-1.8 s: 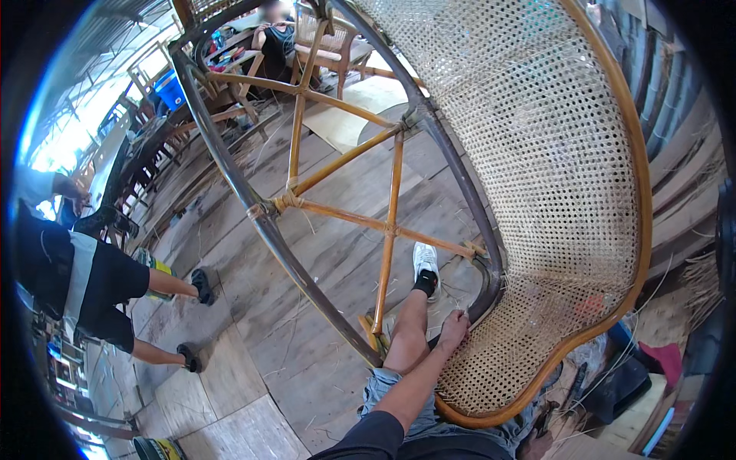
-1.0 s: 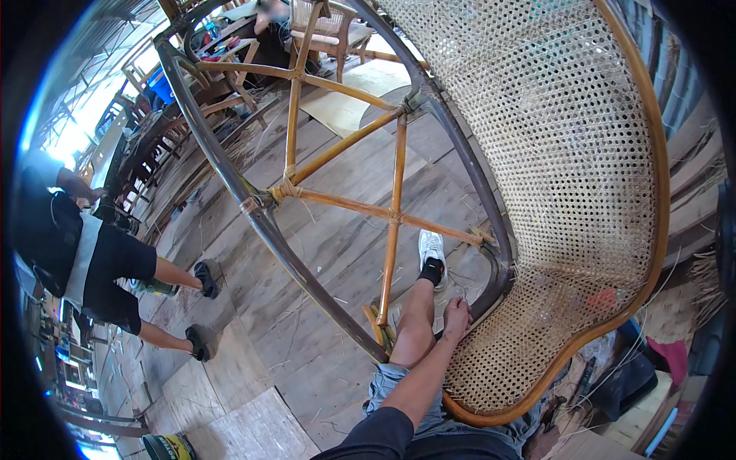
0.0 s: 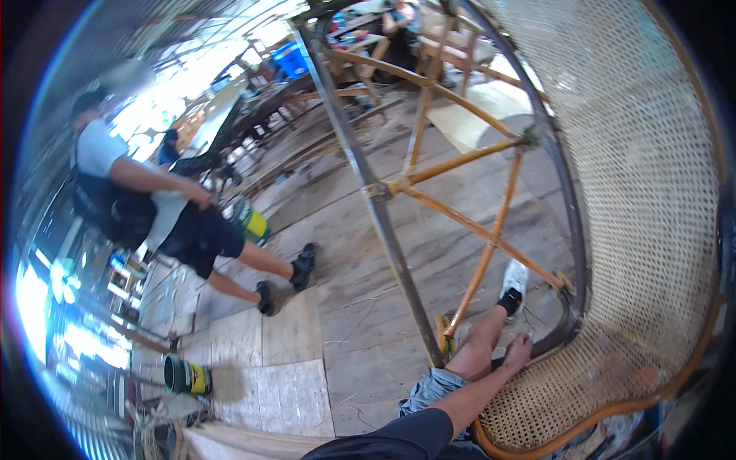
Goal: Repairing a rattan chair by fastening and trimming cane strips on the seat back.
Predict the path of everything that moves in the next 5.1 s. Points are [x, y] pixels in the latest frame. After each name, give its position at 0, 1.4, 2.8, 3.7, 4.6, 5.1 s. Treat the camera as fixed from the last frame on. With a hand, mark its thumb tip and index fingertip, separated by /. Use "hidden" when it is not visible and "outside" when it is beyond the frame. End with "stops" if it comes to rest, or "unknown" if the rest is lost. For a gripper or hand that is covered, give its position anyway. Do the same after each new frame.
left hand: [528, 339]/[528, 336] [528, 340]/[530, 338] [567, 335]/[569, 331] stops
right hand: [546, 445]/[555, 450] outside [590, 338]/[589, 333] [591, 335]/[590, 329] stops

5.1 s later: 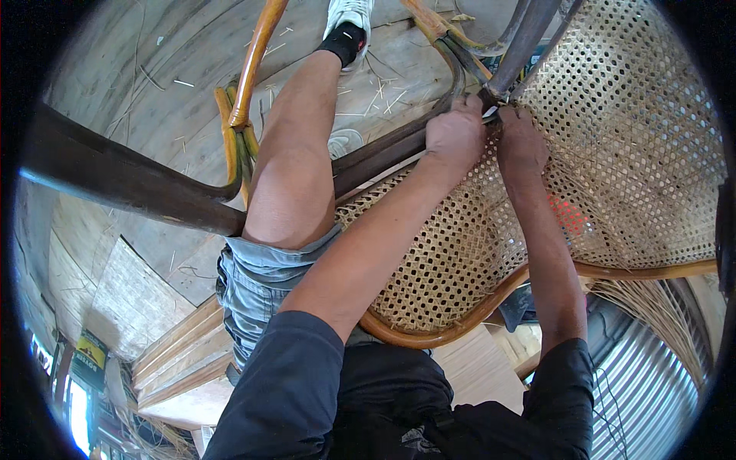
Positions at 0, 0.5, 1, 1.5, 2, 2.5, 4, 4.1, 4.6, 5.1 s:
small metal blade tool: [489, 112] [495, 119] [499, 117] [490, 112] [480, 125] [479, 128] [479, 128] [472, 119] [461, 135] [450, 90]
thin cane strip: hidden hidden [512, 128] [504, 113] hidden hidden hidden hidden hidden hidden
left hand: [474, 123]/[470, 114] [493, 131]/[497, 116] [492, 124]/[486, 117] [490, 144]/[491, 136] [483, 151]/[491, 140] [482, 155]/[486, 150] [484, 158]/[485, 157] [476, 158]/[478, 155] [454, 144]/[456, 125] [445, 101]/[440, 85]
right hand: [508, 128]/[506, 116] [509, 130]/[508, 121] [523, 136]/[521, 127] [510, 106]/[507, 103] [504, 125]/[497, 119] [504, 128]/[493, 117] [499, 131]/[496, 124] [494, 126]/[493, 120] [480, 130]/[481, 128] [477, 126]/[479, 116]

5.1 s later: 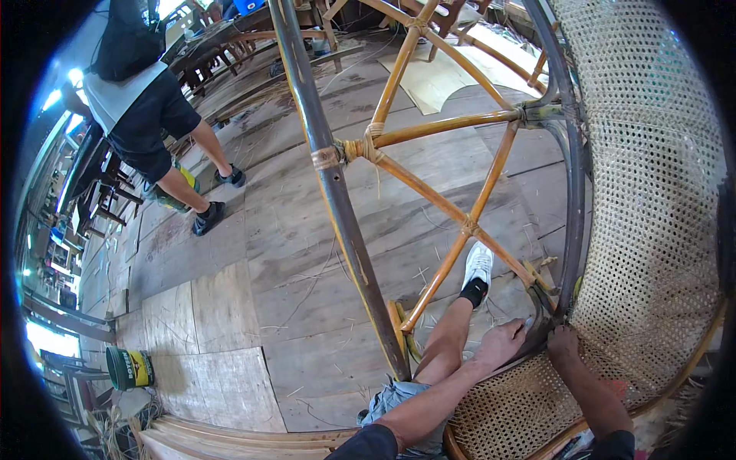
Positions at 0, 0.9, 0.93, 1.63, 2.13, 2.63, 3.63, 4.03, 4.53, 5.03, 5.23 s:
small metal blade tool: [528, 323] [531, 319] [531, 319] hidden hidden [557, 332] stops
left hand: [524, 330]/[523, 321] [528, 329]/[527, 318] [529, 330]/[527, 318] [525, 321]/[522, 318] [551, 338]/[533, 321] [553, 339]/[531, 325] [553, 339]/[536, 326] [552, 339]/[538, 329] [554, 340]/[539, 323] stops
right hand: [551, 344]/[553, 337] [552, 339]/[553, 336] [552, 339]/[553, 338] [574, 329]/[573, 329] [569, 342]/[568, 340] [566, 349]/[562, 344] [567, 344]/[562, 340] [563, 348]/[558, 343] [567, 338]/[562, 334] [567, 339]/[564, 335] [573, 335]/[572, 333]

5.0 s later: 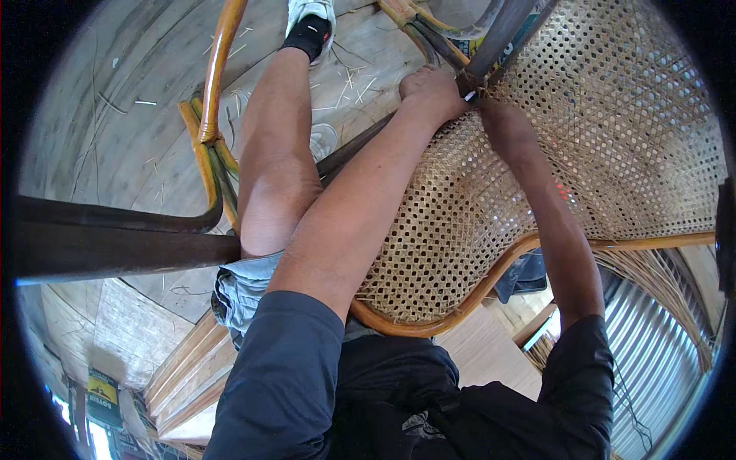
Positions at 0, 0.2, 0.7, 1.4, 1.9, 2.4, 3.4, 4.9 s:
left hand: [471, 105]/[435, 81] [472, 107]/[435, 81] [467, 109]/[431, 74] [465, 102]/[427, 76] [469, 104]/[429, 73] [466, 106]/[430, 78] [471, 101]/[418, 72] [398, 203]/[391, 190]
right hand: [486, 111]/[478, 102] [496, 106]/[491, 102] [484, 102]/[480, 97] [485, 111]/[475, 99] [485, 112]/[476, 102] [480, 106]/[475, 98] [510, 189]/[512, 177] [480, 302]/[476, 296]

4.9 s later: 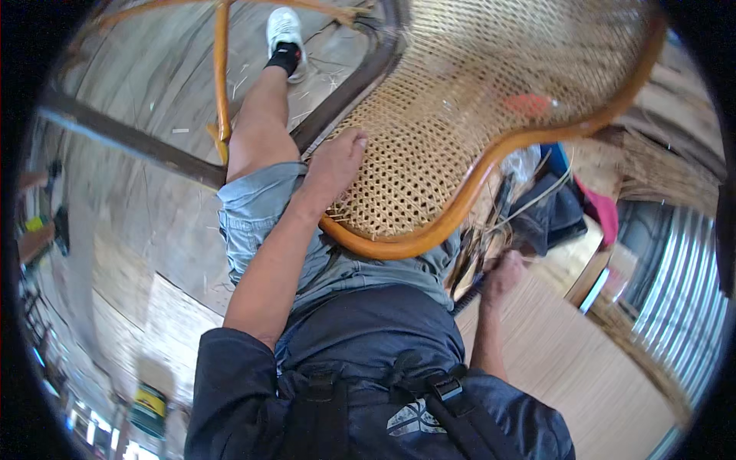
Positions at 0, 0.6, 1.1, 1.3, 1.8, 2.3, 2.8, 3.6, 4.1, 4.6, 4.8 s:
hammer with dark grip: [481, 285] [433, 46] [422, 41] [429, 44] [424, 49] [430, 53] [519, 266] [468, 275] stops
metal snips with black loop handles: hidden hidden hidden hidden hidden hidden [468, 263] [469, 264] [468, 252] [482, 270] [481, 295]
left hand: [361, 140]/[359, 136] [370, 151]/[363, 145] [368, 150]/[362, 145] [369, 150]/[363, 144] [367, 149]/[364, 141] [369, 149]/[363, 142] [360, 134]/[354, 130] [349, 129]/[341, 127] [352, 132]/[345, 131] [419, 54]/[411, 50] [452, 35]/[447, 24]
right hand: [504, 248]/[501, 245] [451, 58]/[463, 54] [441, 53]/[456, 49] [447, 55]/[457, 51] [443, 53]/[450, 51] [449, 60]/[459, 55] [534, 236]/[525, 241] [478, 244]/[485, 238] [467, 262]/[473, 259] [480, 274]/[479, 281] [476, 303]/[473, 301]

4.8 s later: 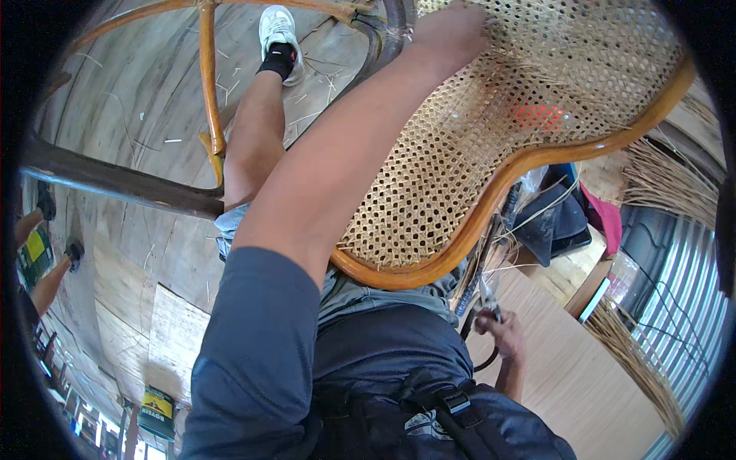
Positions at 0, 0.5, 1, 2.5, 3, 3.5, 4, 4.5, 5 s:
metal snips with black loop handles: [486, 313] [529, 215] [476, 131] [462, 220] [496, 194] [451, 89] [453, 91] [452, 87] [520, 156]
small metal blade tool: hidden hidden [393, 17] [371, 157] hidden hidden hidden hidden hidden
thin cane strip: hidden hidden [426, 31] [422, 163] hidden hidden hidden hidden hidden
left hand: [472, 40]/[466, 27] [471, 34]/[466, 27] [414, 16]/[417, 20] [398, 157]/[408, 172] [368, 92]/[360, 95] [405, 45]/[399, 33] [406, 41]/[403, 33] [403, 42]/[404, 36] [314, 81]/[305, 77]
right hand: [480, 318]/[477, 315] [559, 216]/[528, 208] [479, 102]/[471, 135] [443, 231]/[455, 218] [470, 173]/[477, 199] [419, 75]/[438, 97] [422, 73]/[441, 95] [417, 65]/[436, 87] [506, 164]/[507, 176]

